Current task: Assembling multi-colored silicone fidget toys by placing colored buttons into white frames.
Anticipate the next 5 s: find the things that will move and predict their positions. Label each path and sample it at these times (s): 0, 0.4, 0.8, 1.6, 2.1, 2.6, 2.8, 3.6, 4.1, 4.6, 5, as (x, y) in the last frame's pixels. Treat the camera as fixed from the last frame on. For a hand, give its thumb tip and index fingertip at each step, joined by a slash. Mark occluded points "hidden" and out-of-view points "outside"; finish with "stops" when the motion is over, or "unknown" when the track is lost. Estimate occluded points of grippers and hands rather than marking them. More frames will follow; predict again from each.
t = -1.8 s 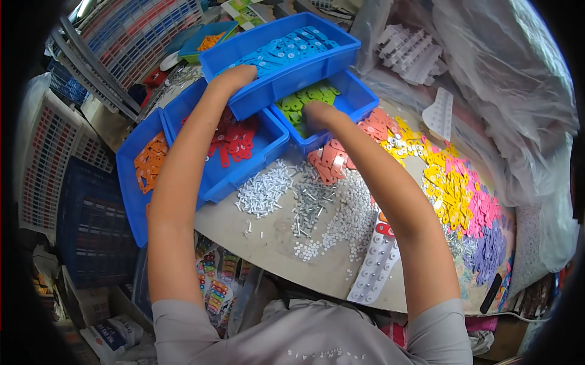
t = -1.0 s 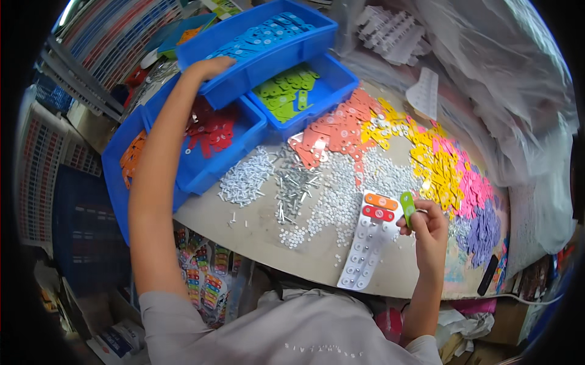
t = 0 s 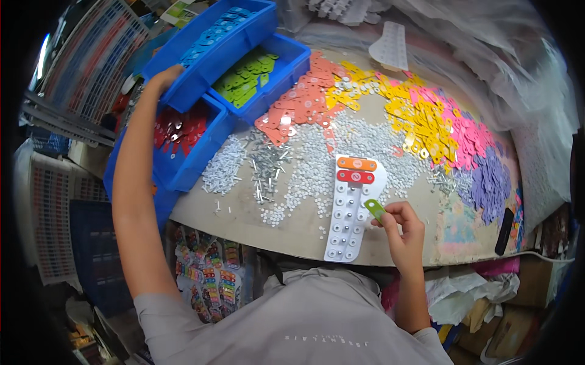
green xylophone bar: (376, 210) (373, 206) (367, 208) (349, 202) stops
blue xylophone bar: hidden (225, 64) (308, 167) (316, 185) (333, 187) (357, 189) stops
salmon xylophone bar: hidden hidden hidden hidden hidden hidden hidden hidden hidden (309, 126) (326, 173)
left hand: (188, 78)/(189, 75) (225, 66)/(228, 64) (302, 165)/(328, 161) (319, 188)/(324, 184) (317, 181)/(326, 187) (344, 190)/(340, 188) (344, 189)/(339, 186) (326, 146)/(331, 143) (330, 142)/(330, 135) (311, 125)/(316, 117) (319, 179)/(333, 167)
right hand: (385, 214)/(384, 214) (382, 211)/(381, 212) (377, 211)/(377, 212) (359, 205)/(363, 200) (357, 204)/(364, 190) (356, 203)/(375, 176) (355, 203)/(374, 175) (360, 201)/(376, 175) (367, 118)/(368, 113) (373, 106)/(372, 101) (403, 170)/(398, 167)

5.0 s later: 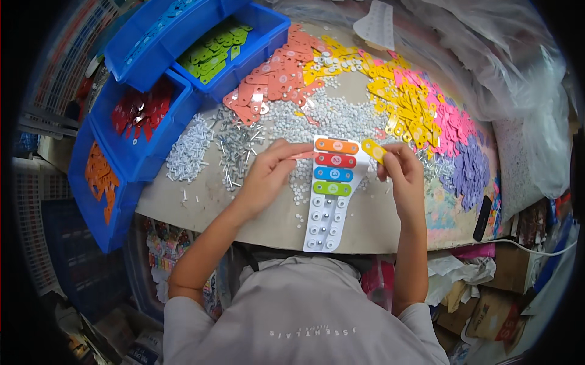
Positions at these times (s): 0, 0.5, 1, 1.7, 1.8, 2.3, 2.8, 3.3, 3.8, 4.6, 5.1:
salmon xylophone bar: (303, 156) (322, 201) (324, 206) (334, 209) (334, 208) (339, 214) (336, 219) (329, 203) stops
yellow xylophone bar: (376, 151) (385, 203) (378, 201) (368, 217) (367, 213) (358, 240) (359, 245) (346, 219) (330, 217) stops
left hand: (295, 163)/(310, 150) (312, 200)/(316, 191) (319, 198)/(318, 201) (329, 201)/(322, 201) (328, 201)/(321, 201) (335, 206)/(328, 206) (322, 209)/(322, 207) (317, 198)/(312, 198) (315, 213)/(304, 192) (320, 253)/(313, 218) (323, 251)/(317, 216)
right hand: (387, 154)/(381, 150) (396, 211)/(395, 199) (385, 211)/(382, 192) (376, 212)/(379, 209) (373, 212)/(377, 210) (366, 217)/(365, 215) (357, 212)/(354, 221) (358, 210)/(358, 211) (339, 216)/(344, 213) (432, 128)/(433, 122) (362, 56)/(368, 53)

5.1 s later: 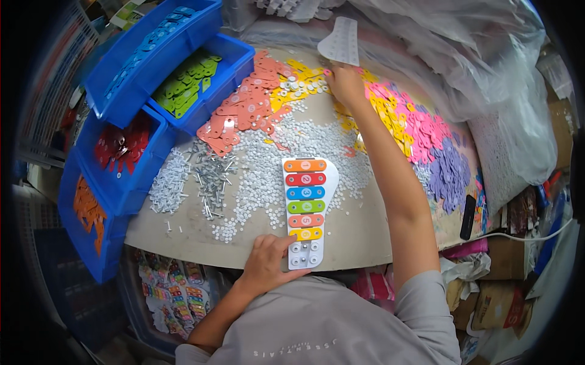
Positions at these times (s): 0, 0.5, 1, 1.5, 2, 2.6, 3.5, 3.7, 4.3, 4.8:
pink xylophone bar: (328, 73) (340, 84) (363, 164) (306, 249) stops
purple xylophone bar: hidden hidden hidden hidden hidden hidden (438, 209) (370, 224) (307, 270) (303, 261)
left hand: (306, 270)/(294, 238) (308, 271)/(297, 239) (308, 269)/(292, 230) (292, 247)/(283, 223) (293, 248)/(286, 223) (283, 248)/(274, 226) (280, 247)/(271, 227) (281, 247)/(275, 234) (299, 274)/(301, 263) (297, 257)/(287, 236)
right hand: (328, 74)/(334, 71) (338, 86)/(339, 84) (369, 152)/(367, 150) (319, 242)/(320, 240) (318, 246)/(329, 240) (424, 196)/(427, 194) (447, 201)/(446, 202) (388, 224)/(387, 223) (315, 270)/(314, 261) (315, 260)/(321, 257)

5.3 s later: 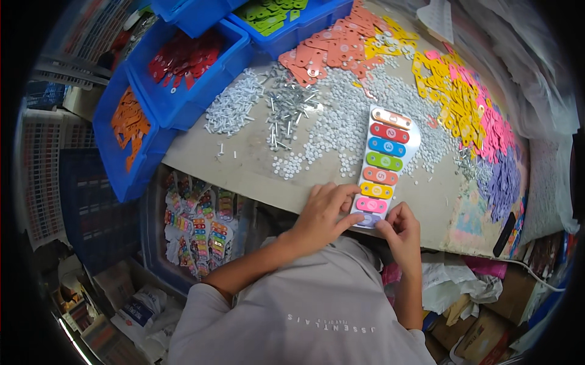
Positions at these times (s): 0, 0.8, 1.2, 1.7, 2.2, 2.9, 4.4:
small white pin: hidden hidden (269, 129) (361, 122) (379, 112) stops
small white pin: hidden hidden (485, 183) (468, 164) (410, 122) stops
left hand: (353, 211)/(353, 188) (242, 117)/(244, 112) (256, 128)/(262, 126) (355, 127)/(357, 123) (377, 110)/(376, 114) (386, 117)/(373, 115) (257, 116)/(259, 109)
right hand: (380, 218)/(389, 221) (464, 189)/(465, 188) (480, 185)/(483, 184) (476, 168)/(474, 164) (414, 122)/(410, 125) (406, 122)/(408, 134) (474, 179)/(475, 176)

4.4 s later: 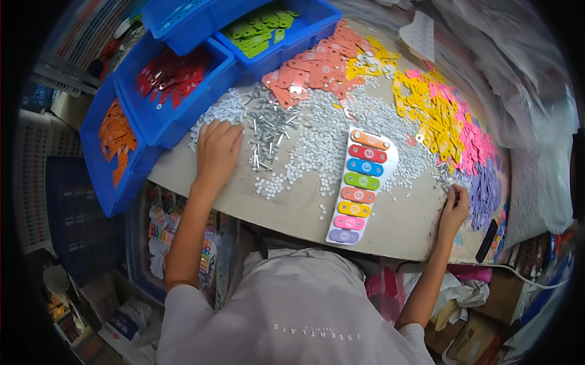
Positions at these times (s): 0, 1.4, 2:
small white pin: (452, 186) (385, 155) (381, 156)
left hand: (240, 136)/(241, 129) (356, 146)/(355, 151) (360, 147)/(347, 136)
right hand: (453, 191)/(454, 188) (389, 155)/(396, 155) (381, 152)/(388, 149)

